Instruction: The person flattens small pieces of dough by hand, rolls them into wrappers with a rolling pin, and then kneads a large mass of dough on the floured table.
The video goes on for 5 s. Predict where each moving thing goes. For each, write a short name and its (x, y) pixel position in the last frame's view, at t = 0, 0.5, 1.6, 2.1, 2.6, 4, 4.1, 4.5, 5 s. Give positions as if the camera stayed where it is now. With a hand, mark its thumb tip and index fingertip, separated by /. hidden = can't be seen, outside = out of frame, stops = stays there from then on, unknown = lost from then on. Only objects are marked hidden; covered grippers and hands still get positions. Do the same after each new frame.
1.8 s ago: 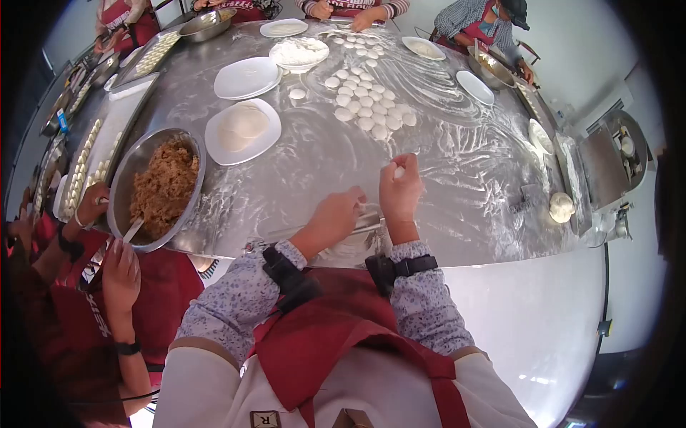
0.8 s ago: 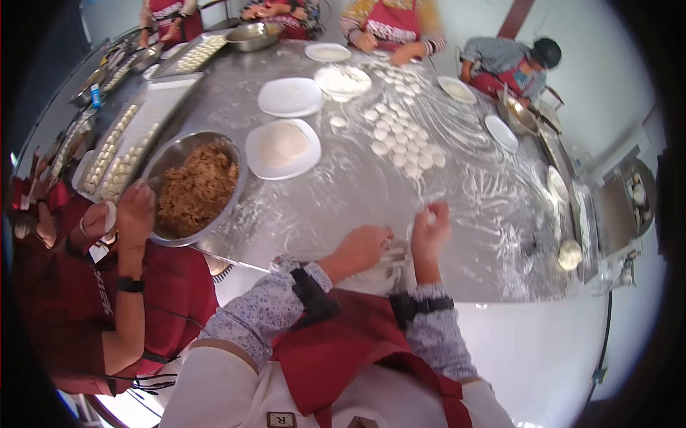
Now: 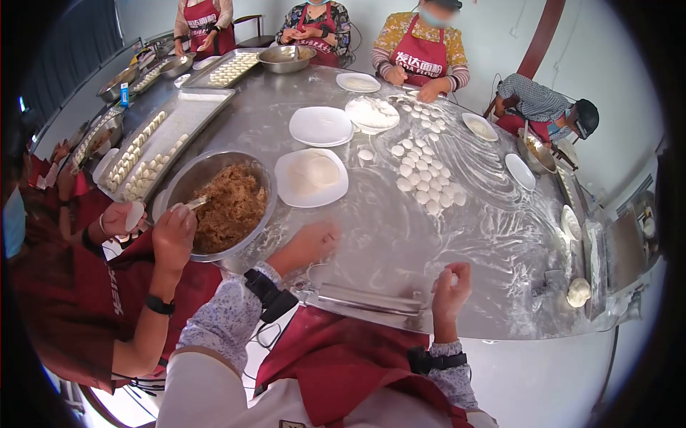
metal rolling pin: (368, 301) (369, 301) (369, 301) (368, 304) (378, 304) (386, 320) (388, 318) (383, 309) (381, 311)
small dough piece: hidden hidden (367, 268) (352, 278) hidden hidden hidden (399, 292) (400, 294)
left hand: (333, 244)/(335, 233) (335, 254)/(344, 243) (329, 247)/(340, 239) (346, 279)/(361, 267) (388, 265)/(398, 255) (401, 292)/(403, 284) (401, 293)/(405, 285) (403, 286)/(401, 280) (405, 284)/(402, 281)
right hand: (447, 271)/(446, 271) (480, 231)/(482, 218) (438, 246)/(431, 231) (443, 279)/(443, 277) (446, 279)/(446, 277) stops

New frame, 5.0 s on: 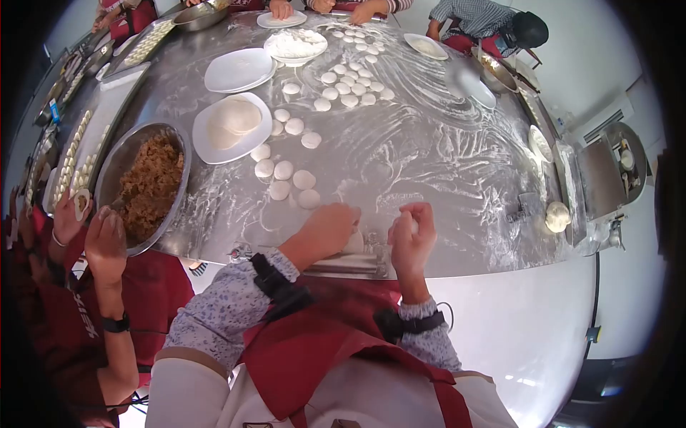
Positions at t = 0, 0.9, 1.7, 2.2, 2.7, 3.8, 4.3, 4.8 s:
metal rolling pin: (334, 262) (332, 250) (334, 239) (336, 241) (335, 248) (328, 261) (328, 264) (315, 252)
small dough piece: (352, 240) (354, 232) (346, 247) (345, 250) (349, 240) (344, 235) (343, 238) (240, 115)
left hand: (354, 228)/(350, 225) (352, 221)/(347, 219) (357, 215)/(351, 210) (351, 217)/(350, 213) (352, 219)/(352, 215) (343, 222)/(341, 218) (346, 231)/(346, 226) (290, 179)/(291, 162)
right hand: (402, 211)/(400, 209) (401, 202)/(401, 199) (394, 169)/(395, 167) (394, 177)/(396, 172) (400, 187)/(401, 185) (403, 210)/(403, 206) (407, 216)/(405, 214) (403, 205)/(401, 203)

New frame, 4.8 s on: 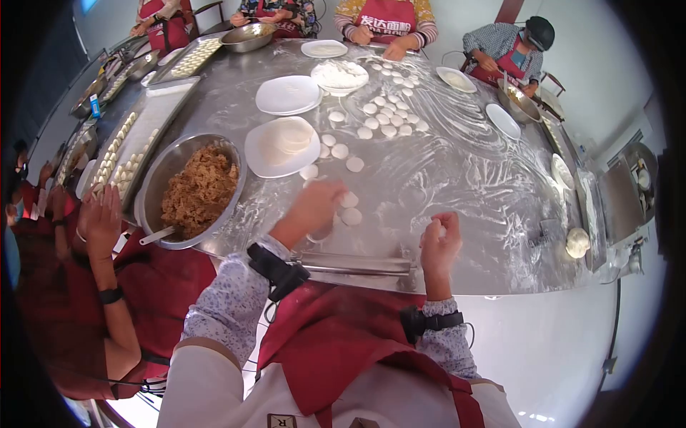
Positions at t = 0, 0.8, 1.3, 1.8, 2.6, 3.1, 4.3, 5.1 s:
metal rolling pin: (354, 263) (375, 255) (374, 250) (375, 250) (377, 253) (376, 254) (365, 275) (366, 265)
small dough piece: (350, 216) (384, 253) (379, 260) (376, 263) (379, 267) (379, 267) (380, 252) (384, 258)
left hand: (338, 196)/(338, 181) (399, 242)/(395, 240) (388, 230)/(383, 228) (389, 226)/(384, 223) (391, 234)/(389, 232) (395, 233)/(393, 232) (378, 233)/(380, 230) (385, 241)/(387, 232)
right hand: (435, 224)/(433, 222) (430, 198)/(428, 196) (422, 185)/(424, 182) (424, 186)/(426, 186) (429, 194)/(430, 193) (425, 193)/(428, 189) (435, 236)/(436, 233) (435, 217)/(436, 214)

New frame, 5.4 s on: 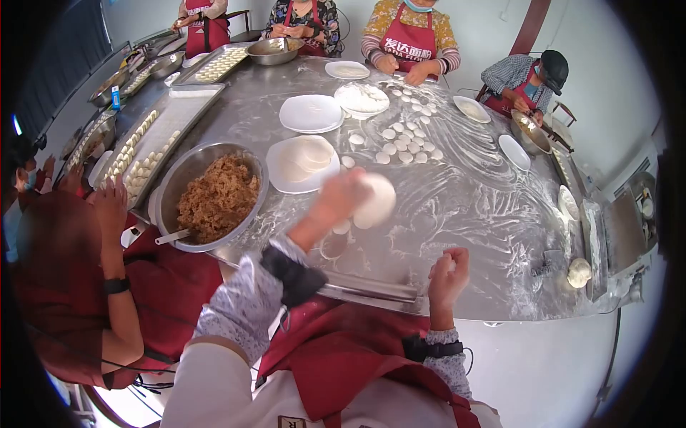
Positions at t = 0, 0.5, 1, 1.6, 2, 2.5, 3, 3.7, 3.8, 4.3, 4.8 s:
metal rolling pin: (366, 288) (368, 285) (380, 292) (381, 280) (376, 291) (378, 286) (381, 281) (383, 278) (377, 290) stops
small dough piece: (373, 200) (312, 155) stops
small dough piece: (363, 220) (364, 221) (390, 270) (396, 272) (395, 273) (397, 275) (394, 277) (391, 285) (392, 274) stops
left hand: (371, 193)/(366, 180) (363, 222)/(367, 213) (392, 267)/(395, 260) (399, 265)/(395, 264) (394, 263)/(390, 260) (394, 266)/(391, 263) (395, 265)/(393, 264) (402, 255)/(402, 254) (392, 259)/(392, 256) stops
right hand: (447, 256)/(445, 255) (448, 250)/(446, 250) (449, 261)/(448, 258) (443, 238)/(444, 234) (444, 258)/(445, 254) (443, 249)/(445, 245) (443, 242)/(446, 238) (442, 232)/(444, 229) (445, 253)/(448, 249) (448, 253)/(447, 251) (445, 261)/(446, 258)

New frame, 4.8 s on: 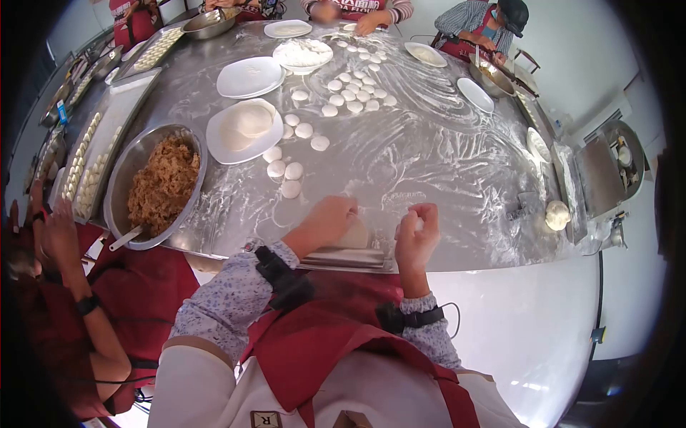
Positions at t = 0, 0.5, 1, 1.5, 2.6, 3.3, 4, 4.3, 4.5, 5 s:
metal rolling pin: (338, 257) (339, 257) (337, 256) (329, 255) (347, 239) (340, 249) (345, 233) (338, 253) (345, 233) (347, 233)
small dough piece: (352, 233) (351, 234) (355, 235) (320, 176) (258, 124) stops
small dough piece: (290, 188) (290, 188) (290, 188) hidden (357, 232) (356, 232) (350, 247) (358, 237) (352, 246) (352, 247)
left hand: (351, 216)/(353, 210) (350, 218)/(352, 213) (356, 231)/(354, 225) (306, 161)/(305, 155) (366, 227)/(365, 220) (357, 220)/(354, 215) (360, 216)/(357, 214) (353, 223)/(352, 220) (363, 212)/(363, 210) (363, 210)/(364, 206)
right hand: (410, 213)/(411, 209) (410, 214)/(410, 211) (409, 212)/(408, 210) (413, 215)/(412, 214) (404, 185)/(406, 181) (406, 198)/(408, 195) (395, 168)/(398, 163) (407, 206)/(408, 203) (395, 166)/(397, 164) (397, 170)/(399, 166)

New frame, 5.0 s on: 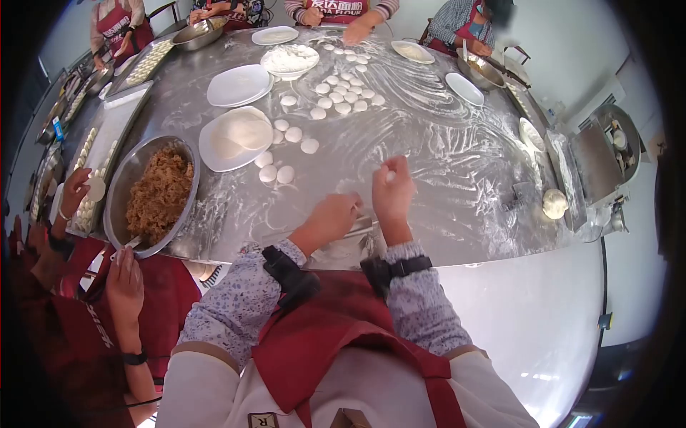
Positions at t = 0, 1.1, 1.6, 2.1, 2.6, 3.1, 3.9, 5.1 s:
metal rolling pin: (339, 232) (332, 254) (331, 252) (332, 254) (324, 256) (319, 248) (330, 253) (335, 240)
small dough piece: (345, 246) (345, 231) (346, 229) (344, 231) (340, 226) (245, 129) stops
small dough piece: (268, 173) (268, 173) (268, 173) (268, 173) (268, 173) (269, 173) (338, 224) (348, 234)
left hand: (354, 209)/(355, 205) (342, 214)/(345, 209) (341, 215)/(342, 213) (341, 221)/(341, 217) (338, 217)/(335, 207) (273, 176)/(269, 166) (341, 223)/(337, 216) (354, 223)/(347, 223)
right hand: (384, 168)/(387, 163) (400, 207)/(402, 203) (398, 198)/(400, 194) (399, 205)/(399, 201) (399, 210)/(398, 208) (400, 197)/(399, 196) (399, 208)/(399, 204) (392, 183)/(394, 177)

